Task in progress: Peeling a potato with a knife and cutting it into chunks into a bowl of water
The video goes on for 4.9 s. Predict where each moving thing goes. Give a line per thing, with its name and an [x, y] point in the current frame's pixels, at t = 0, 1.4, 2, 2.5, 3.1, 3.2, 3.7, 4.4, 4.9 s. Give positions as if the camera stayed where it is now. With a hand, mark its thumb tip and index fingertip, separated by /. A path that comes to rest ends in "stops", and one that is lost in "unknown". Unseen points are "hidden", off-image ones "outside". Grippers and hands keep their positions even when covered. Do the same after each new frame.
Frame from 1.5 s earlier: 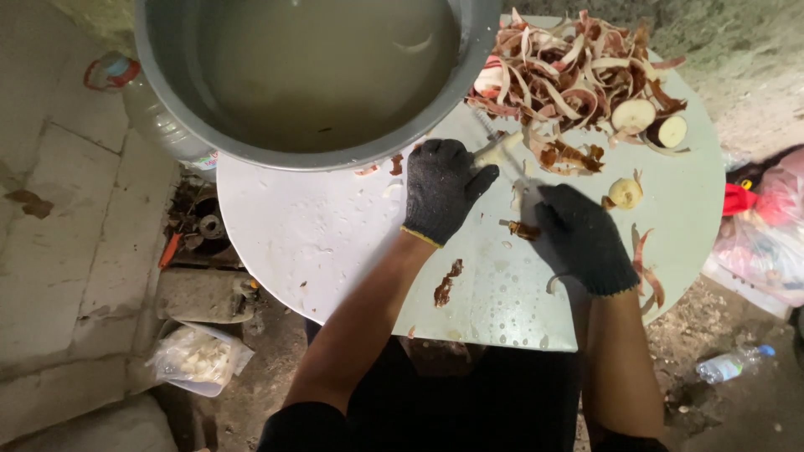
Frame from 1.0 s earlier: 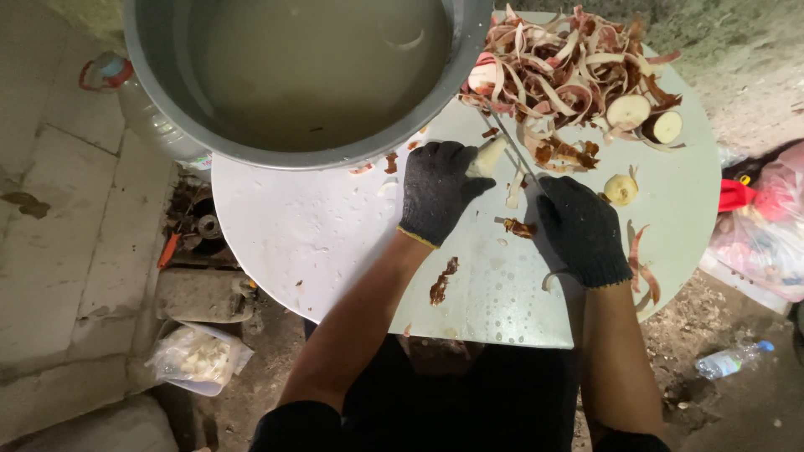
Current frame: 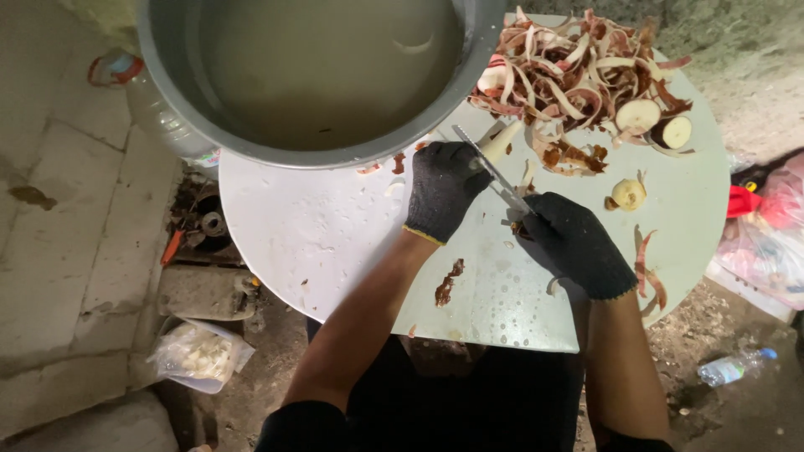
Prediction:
peeled white potato piece: [498, 146] [498, 148] [492, 147] [487, 143] [490, 150] [490, 150] [492, 148] [481, 153] [481, 157]
black-handled knife: [520, 203] [522, 203] [531, 193] [521, 206] [544, 166] [538, 176] [542, 183] [568, 163] [552, 165]
right hand: [519, 217]/[519, 197] [519, 219]/[522, 199] [532, 209]/[536, 188] [522, 224]/[523, 204] [547, 174]/[545, 154] [540, 185]/[537, 171] [554, 199]/[551, 186] [576, 177]/[575, 172] [551, 167]/[556, 175]

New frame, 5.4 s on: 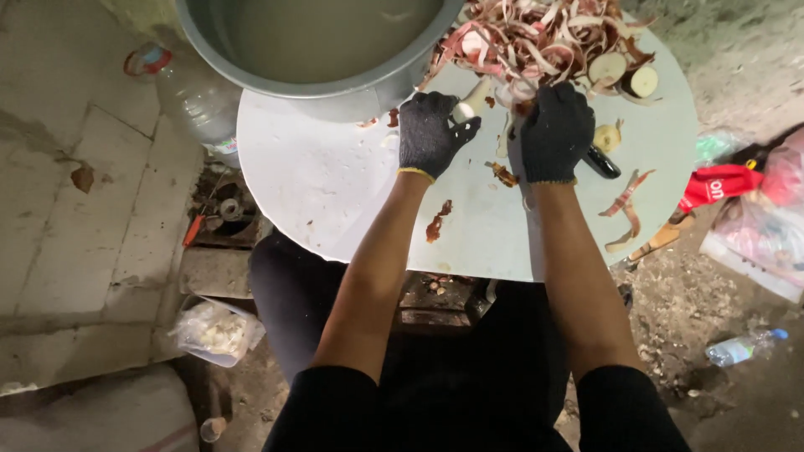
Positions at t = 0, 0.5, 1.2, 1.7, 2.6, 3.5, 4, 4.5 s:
peeled white potato piece: [470, 104] [472, 95] [486, 91] [488, 84] [476, 80] [482, 76] [480, 74] [475, 96]
black-handled knife: [533, 100] [527, 102] [515, 107] [517, 123] [514, 130] [515, 129] [547, 110] [535, 127]
left hand: [474, 129]/[460, 104] [474, 116]/[457, 98] [482, 115]/[464, 102] [482, 125]/[467, 106] [477, 107]/[462, 87] [476, 115]/[461, 102] [479, 113]/[470, 70] [488, 114]/[467, 83]
right hand: [541, 99]/[539, 100] [531, 95]/[531, 109] [517, 118]/[523, 119] [519, 124]/[524, 130] [513, 136]/[522, 137] [517, 134]/[524, 135] [546, 117]/[554, 121] [533, 129]/[544, 136]

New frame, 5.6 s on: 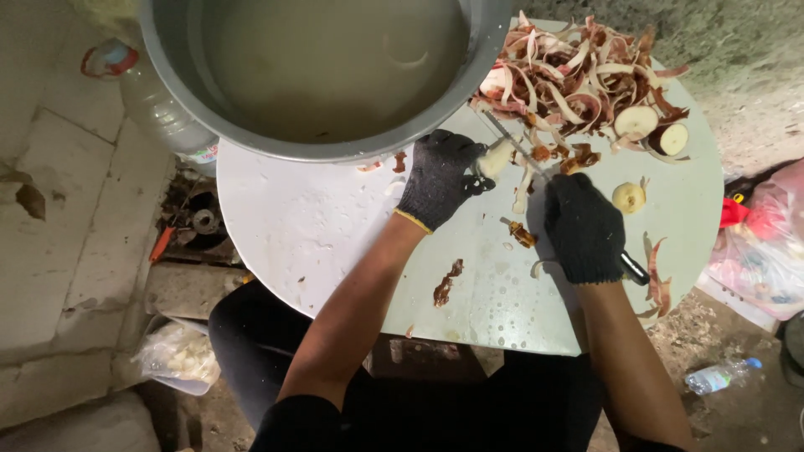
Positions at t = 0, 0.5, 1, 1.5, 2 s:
peeled white potato piece: [496, 157] [495, 150] [498, 143] stops
black-handled knife: [549, 181] [539, 189] [529, 195] [544, 186] [532, 192]
left hand: [485, 186]/[486, 151] [490, 185]/[477, 153] [483, 187]/[474, 161] [484, 178]/[481, 143] [482, 168]/[477, 170]
right hand: [551, 192]/[553, 179] [540, 200]/[544, 195] [525, 210]/[531, 200] [544, 195]/[549, 191] [536, 207]/[541, 210]

